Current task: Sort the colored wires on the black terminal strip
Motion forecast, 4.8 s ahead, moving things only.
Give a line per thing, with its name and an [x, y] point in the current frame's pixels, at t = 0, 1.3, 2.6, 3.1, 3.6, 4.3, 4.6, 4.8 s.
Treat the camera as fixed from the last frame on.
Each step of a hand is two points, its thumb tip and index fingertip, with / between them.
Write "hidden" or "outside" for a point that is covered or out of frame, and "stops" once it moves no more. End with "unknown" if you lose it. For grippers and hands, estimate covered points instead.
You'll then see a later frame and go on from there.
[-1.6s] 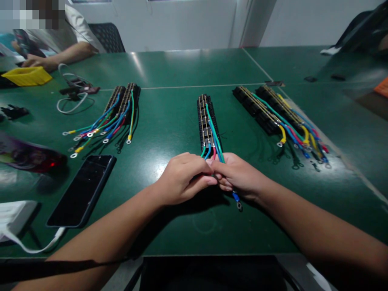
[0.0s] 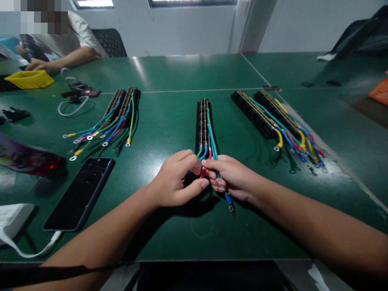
black terminal strip with colored wires: [205, 135] [214, 135] [221, 135] stops

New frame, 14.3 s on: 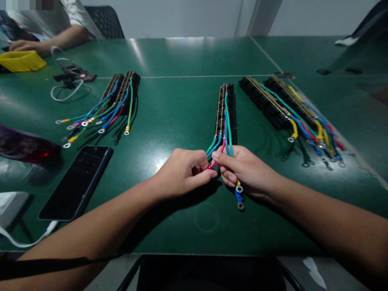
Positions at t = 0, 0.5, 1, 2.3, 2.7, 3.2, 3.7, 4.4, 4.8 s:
left hand: [215, 173]/[203, 176] [214, 172]/[204, 176] [214, 173]/[203, 177] [215, 176]/[203, 177] [219, 191]/[210, 180] [219, 186]/[213, 173] [216, 178]/[213, 173] [219, 184]/[211, 176] [216, 182]/[210, 176]

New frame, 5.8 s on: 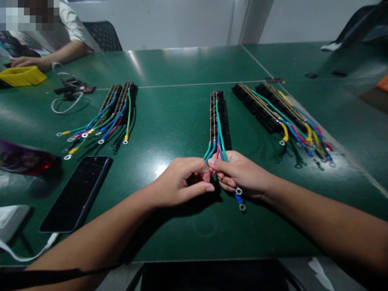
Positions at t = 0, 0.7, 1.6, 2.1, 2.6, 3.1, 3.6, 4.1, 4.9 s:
left hand: [216, 188]/[206, 185] [216, 188]/[206, 185] [215, 188]/[205, 185] [215, 188]/[204, 180] [212, 184]/[202, 187] [208, 180]/[198, 185] [211, 181]/[201, 188] [209, 181]/[199, 188] [213, 183]/[201, 189]

